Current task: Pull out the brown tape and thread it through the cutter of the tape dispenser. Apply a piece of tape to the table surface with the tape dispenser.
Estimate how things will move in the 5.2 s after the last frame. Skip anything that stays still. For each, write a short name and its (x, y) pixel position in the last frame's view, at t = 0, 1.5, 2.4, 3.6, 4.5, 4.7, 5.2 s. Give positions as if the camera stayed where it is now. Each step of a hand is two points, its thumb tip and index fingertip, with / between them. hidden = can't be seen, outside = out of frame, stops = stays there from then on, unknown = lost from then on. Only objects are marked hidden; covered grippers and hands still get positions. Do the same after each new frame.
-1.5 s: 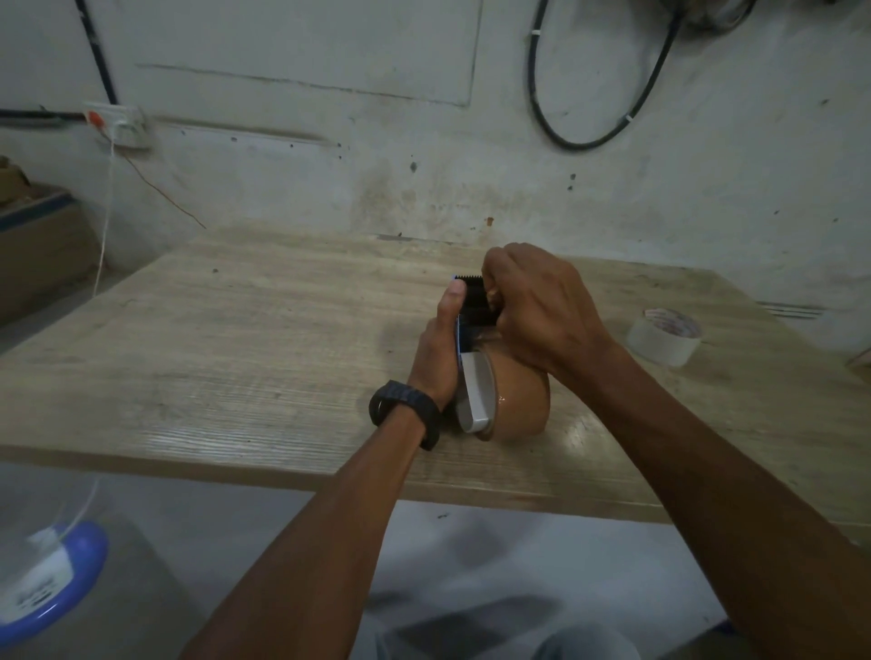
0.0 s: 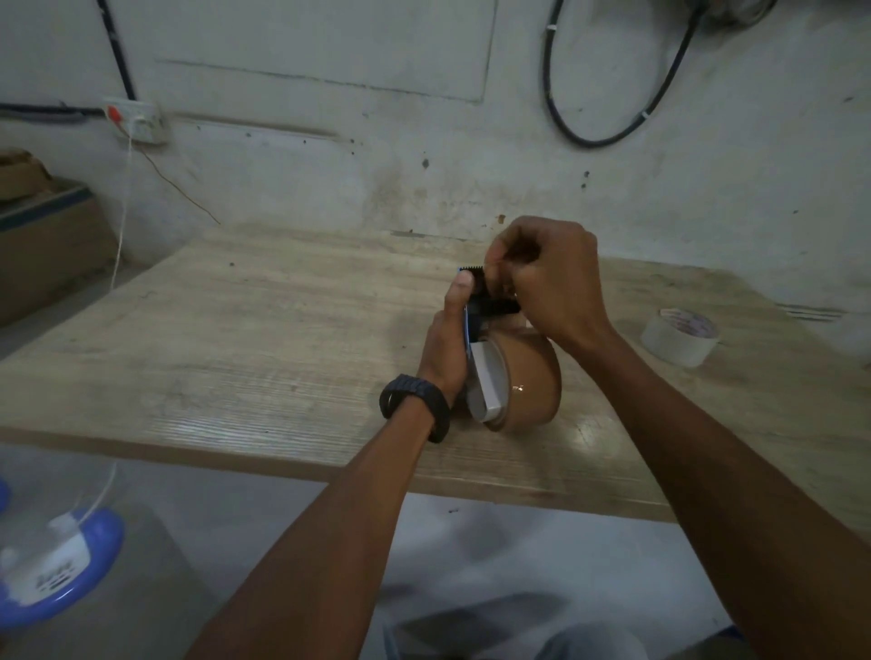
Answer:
blue tape dispenser with brown tape roll: (506, 361) (505, 375) (513, 364) (547, 331) (589, 456) (568, 515) (543, 597)
strip of brown tape: hidden hidden (528, 288) (551, 245) (553, 330) (536, 372) (506, 444)
left hand: (479, 269)/(508, 294) (483, 282)/(523, 303) (490, 275)/(521, 310) (568, 278)/(525, 287) (541, 343)/(559, 343) (522, 361)/(544, 378) (498, 419)/(514, 430)
right hand: (511, 270)/(493, 264) (516, 275)/(506, 275) (541, 259)/(528, 256) (504, 380)/(522, 375) (587, 440)/(562, 457) (567, 483)/(541, 502) (530, 568)/(514, 591)

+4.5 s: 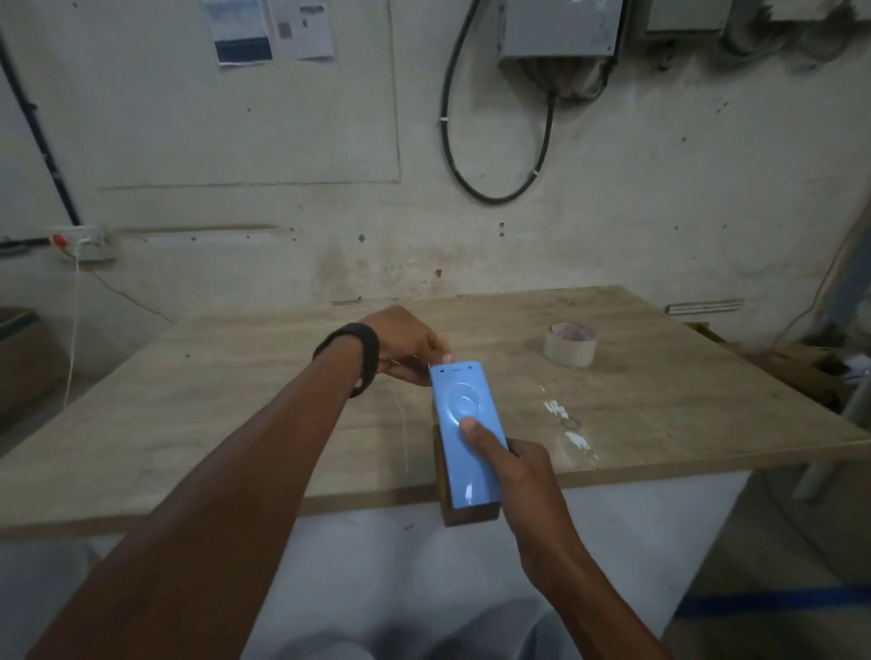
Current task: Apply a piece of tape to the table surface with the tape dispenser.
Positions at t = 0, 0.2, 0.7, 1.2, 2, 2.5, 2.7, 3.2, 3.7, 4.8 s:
blue tape dispenser with brown tape roll: (465, 438) (459, 485) (458, 557) (453, 590) (453, 582) (443, 582) (448, 583) (455, 582) (467, 588) (471, 607)
strip of brown tape: (444, 357) (440, 391) (430, 454) (430, 465) (431, 466) (440, 468) (443, 471) (437, 469) stops
left hand: (438, 368)/(449, 365) (429, 385)/(445, 394) (421, 436)/(435, 442) (440, 436)/(427, 440) (438, 448)/(429, 427) (440, 456)/(430, 450) (442, 449)/(441, 416) (448, 434)/(442, 402) (444, 440)/(447, 411) (448, 432)/(444, 402)
right hand: (458, 425)/(452, 445) (450, 460)/(441, 482) (440, 533)/(441, 563) (434, 569)/(439, 593) (438, 546)/(450, 579) (431, 533)/(455, 568) (428, 535)/(441, 555) (438, 524)/(446, 546) (452, 529)/(447, 555) (452, 543)/(450, 565)

